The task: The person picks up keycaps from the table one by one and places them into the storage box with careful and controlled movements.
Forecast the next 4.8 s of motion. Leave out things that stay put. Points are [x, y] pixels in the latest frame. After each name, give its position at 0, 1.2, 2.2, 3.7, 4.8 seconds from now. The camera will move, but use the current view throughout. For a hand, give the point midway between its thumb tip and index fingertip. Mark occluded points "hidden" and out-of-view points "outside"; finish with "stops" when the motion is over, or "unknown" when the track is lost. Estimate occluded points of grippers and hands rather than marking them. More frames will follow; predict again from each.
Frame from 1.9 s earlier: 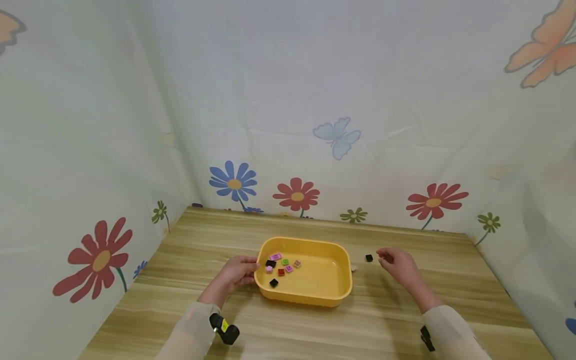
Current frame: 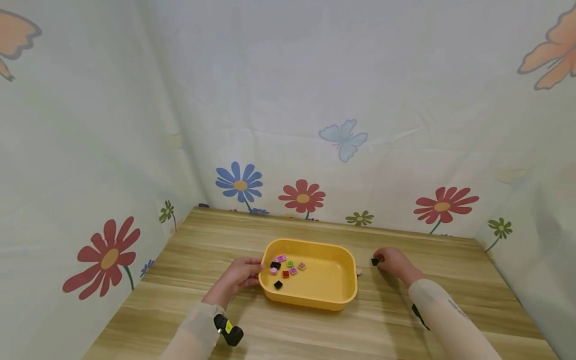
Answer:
black keycap: [374, 261] [375, 243] [365, 231] [298, 238] [284, 259]
right hand: [370, 259] [370, 243] [358, 231] [293, 238] [280, 256]

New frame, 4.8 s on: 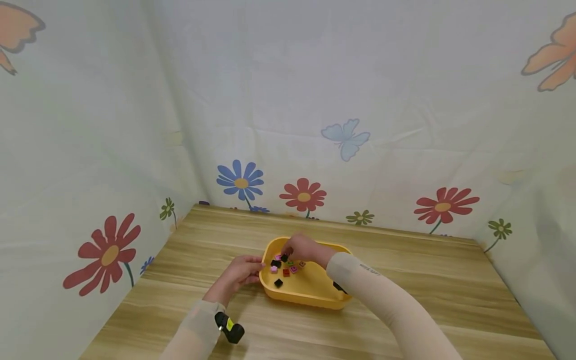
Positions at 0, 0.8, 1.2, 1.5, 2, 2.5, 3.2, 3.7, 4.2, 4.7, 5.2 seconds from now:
right hand: [280, 255] [280, 260] [280, 262] [281, 255] [299, 237] [326, 239] [353, 252] [350, 266] [350, 265] [350, 266] [357, 257]

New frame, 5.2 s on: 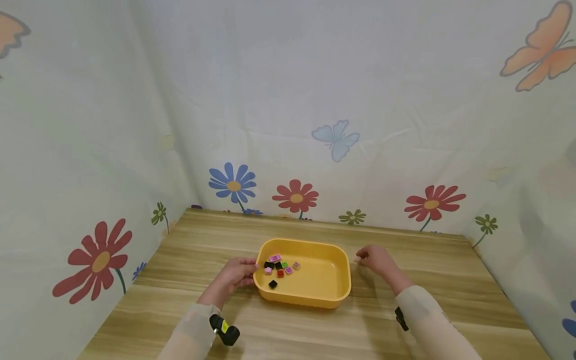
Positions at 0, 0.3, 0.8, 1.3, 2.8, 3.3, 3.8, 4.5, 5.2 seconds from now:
pale pink keycap: [356, 259] [359, 248] [344, 231] [322, 225] [275, 266] [274, 270] [274, 274] stops
right hand: [350, 256] [351, 245] [336, 230] [315, 225] [269, 265] [268, 269] [268, 273] [268, 274] [283, 255]

